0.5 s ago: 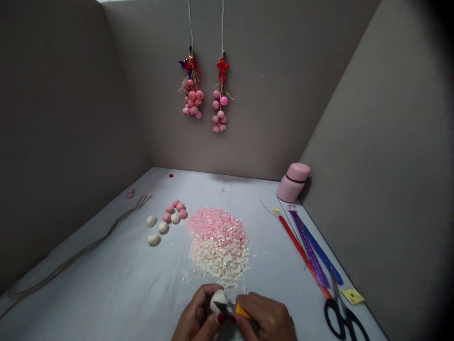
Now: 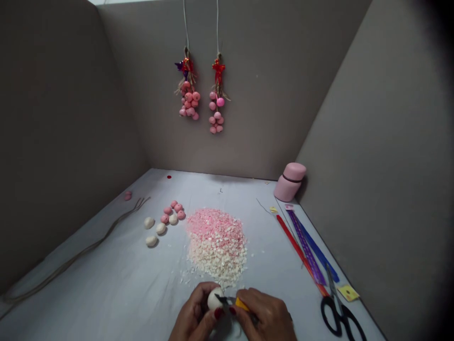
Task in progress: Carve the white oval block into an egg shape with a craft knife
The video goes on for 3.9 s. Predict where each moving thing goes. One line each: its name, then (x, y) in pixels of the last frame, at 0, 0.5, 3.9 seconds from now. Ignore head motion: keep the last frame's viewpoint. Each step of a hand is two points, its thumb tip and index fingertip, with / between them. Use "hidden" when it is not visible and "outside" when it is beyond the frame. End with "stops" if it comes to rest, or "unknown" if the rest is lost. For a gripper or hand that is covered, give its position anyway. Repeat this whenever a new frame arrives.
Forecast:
yellow-handled craft knife: (237, 302) (235, 307) (246, 284)
left hand: (219, 307)/(223, 296) (216, 303)/(221, 291) (219, 295)/(221, 279)
right hand: (235, 304)/(239, 319) (234, 307)/(237, 320) (238, 285)/(240, 294)

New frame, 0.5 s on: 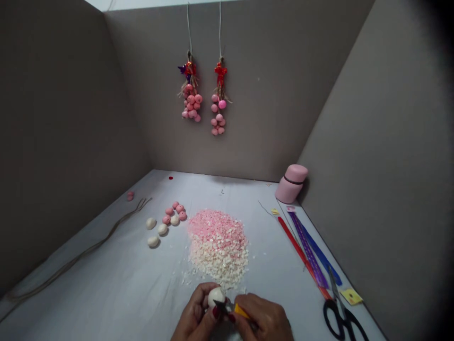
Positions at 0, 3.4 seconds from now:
yellow-handled craft knife: (237, 309) (247, 286)
left hand: (218, 305)/(223, 292) (221, 296)/(223, 280)
right hand: (235, 309)/(239, 323) (240, 286)/(241, 296)

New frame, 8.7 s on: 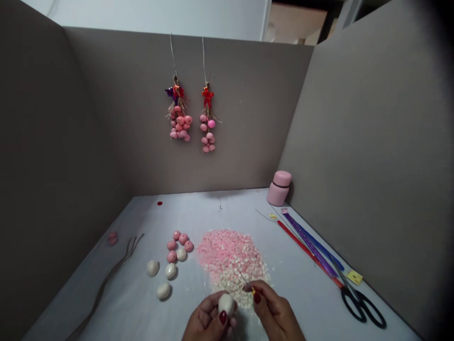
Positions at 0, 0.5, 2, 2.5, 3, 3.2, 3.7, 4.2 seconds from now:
yellow-handled craft knife: (253, 291) (243, 310) (240, 324) (241, 316) (245, 306) (239, 321) (240, 316) (245, 304)
right hand: (251, 291)/(243, 302) (240, 311)/(233, 315) (233, 328)/(236, 329) (238, 319)/(238, 329) (243, 305)/(241, 314) (235, 323)/(235, 331) (238, 318)/(238, 331) (242, 305)/(241, 317)

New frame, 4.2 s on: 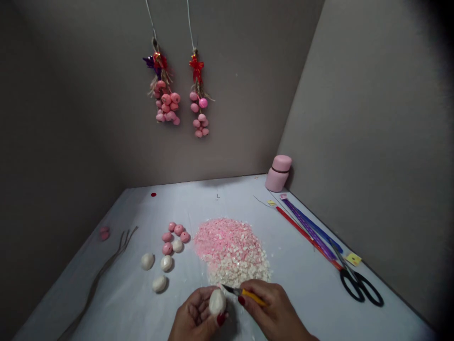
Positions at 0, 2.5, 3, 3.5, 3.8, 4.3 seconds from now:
yellow-handled craft knife: (243, 293) (241, 301) (242, 296) (238, 313) (238, 312) (244, 290)
left hand: (224, 312)/(221, 295) (223, 313)/(226, 298) (218, 305)/(223, 284) (226, 320)/(223, 299) (227, 319)/(222, 307) (222, 311)/(223, 289)
right hand: (241, 294)/(239, 305) (238, 301)/(240, 315) (237, 298)/(236, 309) (234, 318)/(234, 327) (234, 316)/(235, 326) (241, 290)/(241, 303)

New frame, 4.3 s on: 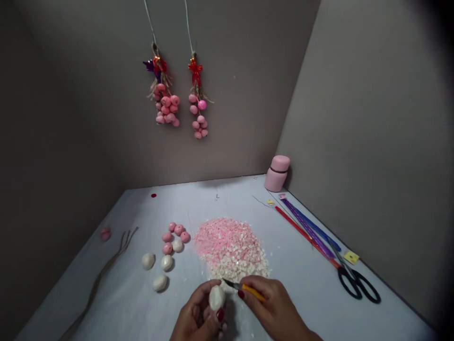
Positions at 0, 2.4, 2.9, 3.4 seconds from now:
yellow-handled craft knife: (243, 288) (242, 297) (241, 304) (242, 292)
right hand: (240, 287)/(240, 300) (240, 298)/(238, 308) (237, 307)/(236, 319) (239, 294)/(236, 305)

